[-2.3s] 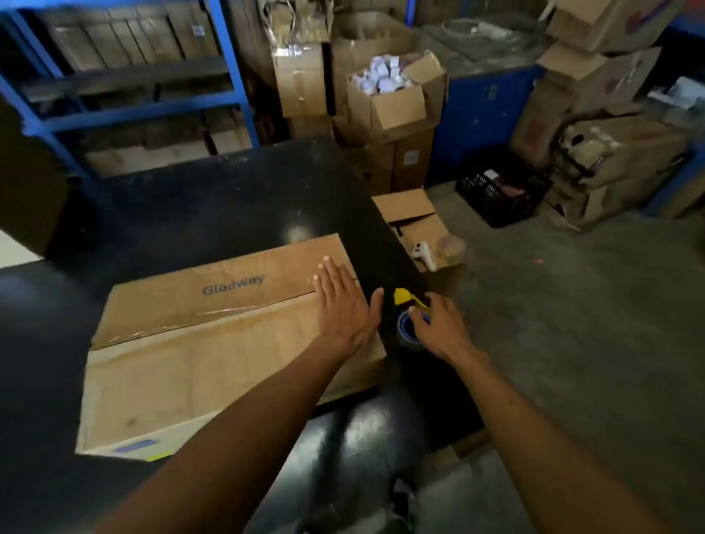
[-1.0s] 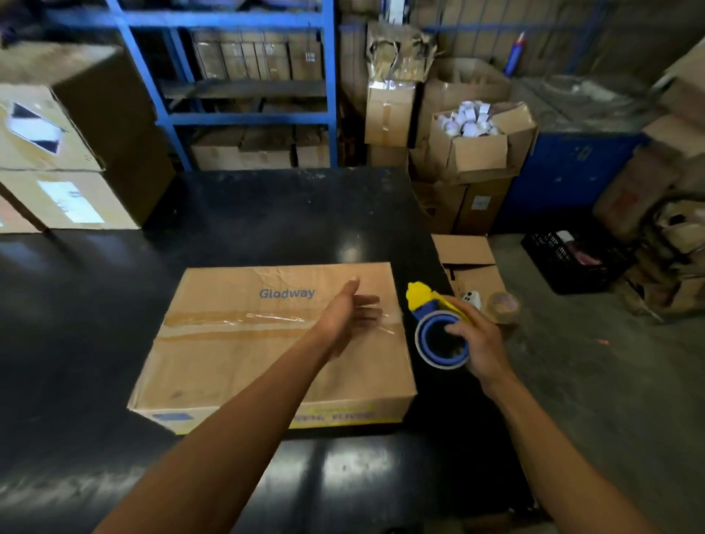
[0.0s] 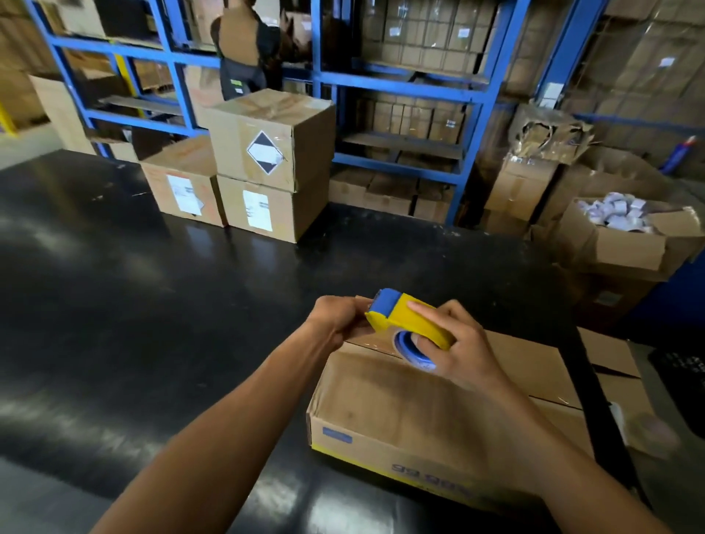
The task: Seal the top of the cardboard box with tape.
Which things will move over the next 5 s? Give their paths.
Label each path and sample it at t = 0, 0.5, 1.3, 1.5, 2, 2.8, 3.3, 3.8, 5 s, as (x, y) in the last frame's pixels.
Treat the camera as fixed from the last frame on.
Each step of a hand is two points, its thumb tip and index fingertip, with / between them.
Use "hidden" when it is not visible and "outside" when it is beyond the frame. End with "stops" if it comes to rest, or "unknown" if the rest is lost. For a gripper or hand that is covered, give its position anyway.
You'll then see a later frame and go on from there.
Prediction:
yellow and blue tape dispenser: (408, 325) (417, 340) (408, 349) (409, 348) (411, 349) (410, 350) (483, 377) (492, 381) (550, 400)
left hand: (373, 311)/(380, 310) (331, 335)/(335, 334) (331, 341)/(333, 340) (335, 340)/(297, 338) (357, 344)/(342, 325) (391, 378)/(372, 338) (398, 382)/(380, 337) (481, 421)/(449, 359) (529, 437)/(485, 371)
right hand: (418, 337)/(414, 300) (422, 353)/(412, 323) (414, 364)/(403, 339) (414, 360)/(404, 341) (415, 359)/(404, 333) (411, 359)/(401, 335) (486, 386)/(467, 361) (493, 387)/(473, 364) (550, 409)/(529, 379)

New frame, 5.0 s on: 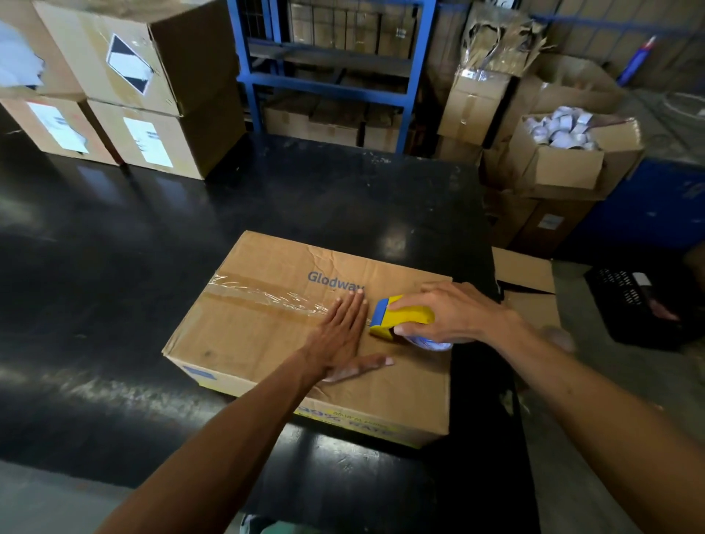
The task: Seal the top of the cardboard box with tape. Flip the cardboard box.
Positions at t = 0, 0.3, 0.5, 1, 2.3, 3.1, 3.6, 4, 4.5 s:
yellow and blue tape dispenser: (404, 319) (401, 321) (402, 321) (461, 336) (489, 351) (486, 331) (362, 372) (361, 381) (362, 404)
Glodway cardboard box: (317, 328) (317, 328) (317, 328) (317, 328) (317, 328) (321, 311) (318, 325) (328, 325) (325, 328)
left hand: (391, 356)/(363, 297) (389, 357)/(363, 297) (389, 357)/(364, 298) (392, 361)/(367, 298) (458, 342)/(416, 305) (406, 382)/(401, 321) (306, 422)/(356, 366) (314, 412)/(357, 363) (342, 400)/(359, 384)
right hand: (397, 328)/(392, 301) (394, 327)/(393, 305) (394, 329)/(392, 303) (457, 346)/(448, 322) (487, 370)/(471, 342) (479, 326)/(488, 306) (354, 363)/(368, 336) (353, 371)/(367, 343) (355, 400)/(368, 365)

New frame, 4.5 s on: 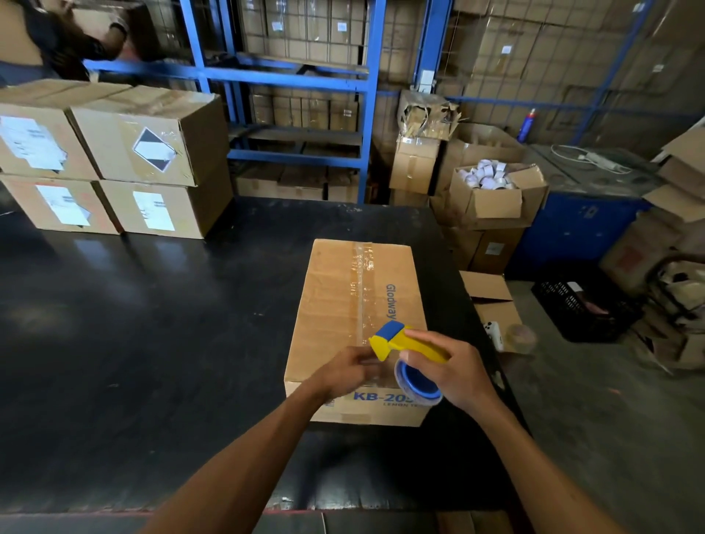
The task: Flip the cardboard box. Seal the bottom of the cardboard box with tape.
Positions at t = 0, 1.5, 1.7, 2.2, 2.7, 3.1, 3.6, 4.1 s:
yellow and blue tape dispenser: (409, 358) (393, 375) (379, 386) (371, 386) (370, 384) (370, 385) (420, 390) (420, 388)
left hand: (385, 372)/(393, 362) (301, 362)/(302, 360) (289, 375)/(289, 371) (287, 377)/(286, 371) (315, 390)/(325, 362) (329, 386)/(342, 356) (331, 388)/(342, 356) (371, 388)/(378, 358)
right hand: (404, 353)/(406, 332) (396, 396)/(384, 364) (381, 411)/(370, 379) (371, 409)/(363, 382) (367, 404)/(358, 374) (370, 412)/(362, 382) (424, 414)/(412, 379) (424, 410)/(414, 383)

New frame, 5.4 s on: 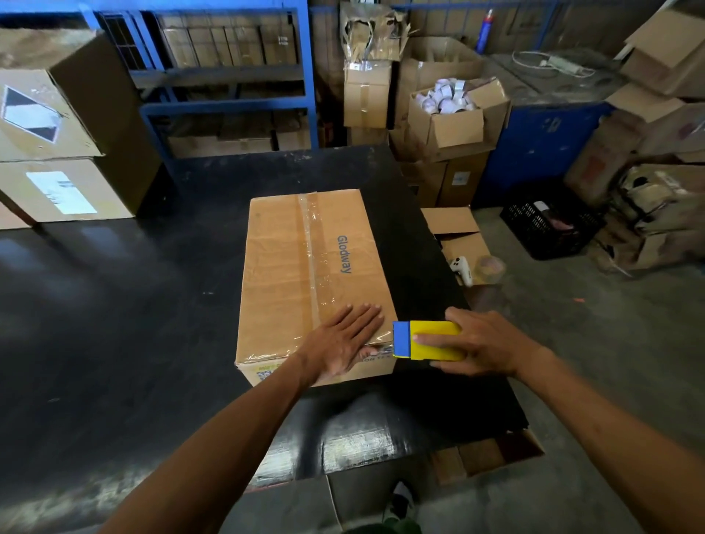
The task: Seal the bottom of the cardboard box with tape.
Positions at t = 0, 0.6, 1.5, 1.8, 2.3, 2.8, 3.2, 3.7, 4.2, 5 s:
yellow and blue tape dispenser: (426, 341) (431, 339) (447, 298) (431, 260) (387, 234) (397, 230) (401, 234) (373, 252) (364, 287) (326, 358)
Glodway cardboard box: (313, 283) (313, 283) (312, 285) (305, 280) (298, 291) (280, 288) (280, 283) (318, 267) stops
left hand: (373, 347)/(377, 315) (375, 347)/(376, 315) (404, 315)/(360, 280) (384, 322)/(353, 284) (354, 327)/(305, 284) (380, 342)/(331, 274) (379, 328)/(344, 271) (340, 335)/(329, 283) (325, 340)/(324, 286) (283, 331)/(294, 344)
right hand: (437, 365)/(415, 328) (441, 362)/(426, 335) (448, 332)/(442, 304) (425, 277)/(428, 254) (379, 235)/(385, 216) (391, 225)/(396, 210) (394, 227)/(400, 214) (365, 246)/(368, 230) (357, 284)/(357, 263) (337, 383)/(321, 344)

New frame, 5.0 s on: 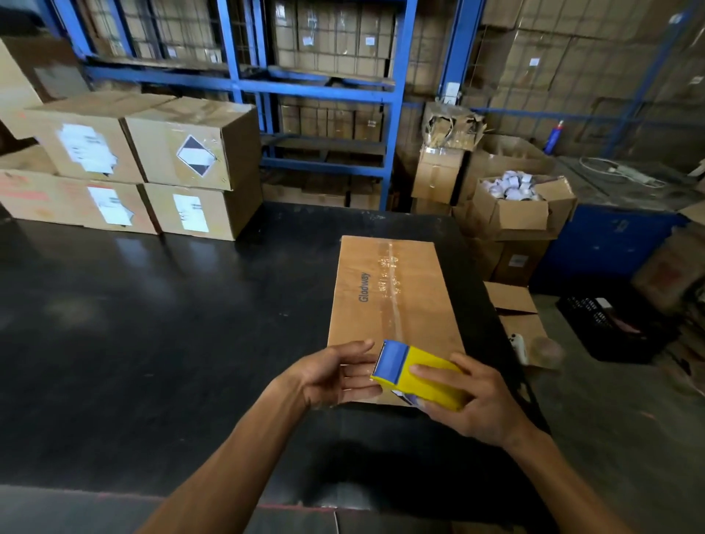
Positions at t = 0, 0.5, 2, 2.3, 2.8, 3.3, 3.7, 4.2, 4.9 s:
yellow and blue tape dispenser: (416, 377) (420, 365) (389, 353) (387, 355) (452, 356) (453, 356) (457, 358) (506, 361) (506, 362)
left hand: (376, 348)/(383, 363) (342, 350)/(343, 352) (355, 361)/(362, 335) (352, 364)/(357, 339) (351, 364)/(357, 335) (405, 369)/(412, 340) (405, 368)/(412, 341) (438, 372)/(441, 340) (461, 368)/(454, 335)
right hand: (421, 402)/(415, 362) (424, 389)/(411, 353) (390, 375)/(380, 356) (392, 383)/(382, 362) (458, 377)/(446, 360) (460, 376)/(445, 359) (464, 387)/(448, 363) (514, 381)/(493, 358) (513, 388)/(498, 363)

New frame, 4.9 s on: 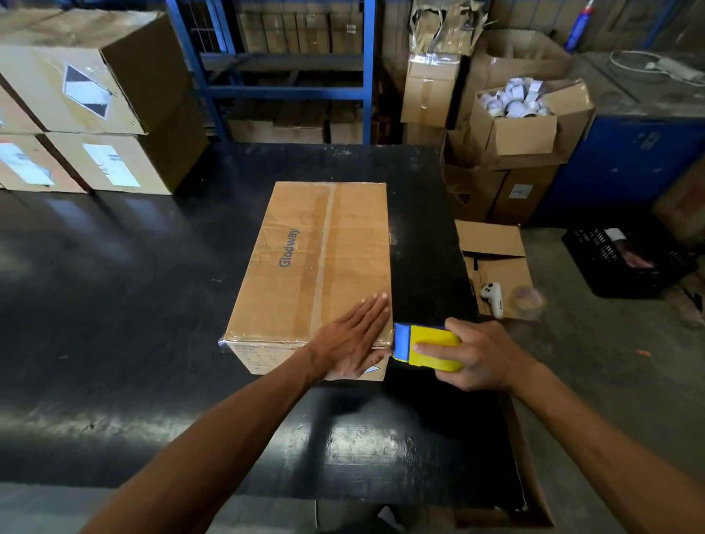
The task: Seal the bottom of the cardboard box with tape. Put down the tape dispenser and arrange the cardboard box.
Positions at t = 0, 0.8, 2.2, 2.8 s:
Glodway cardboard box: (319, 273) (319, 273) (293, 263) (285, 270)
left hand: (386, 347)/(383, 306) (403, 332)/(367, 282) (277, 361)/(270, 288) (216, 323)/(226, 267)
right hand: (438, 375)/(420, 346) (434, 327)/(442, 322) (300, 302)/(312, 281) (301, 318)/(312, 276)

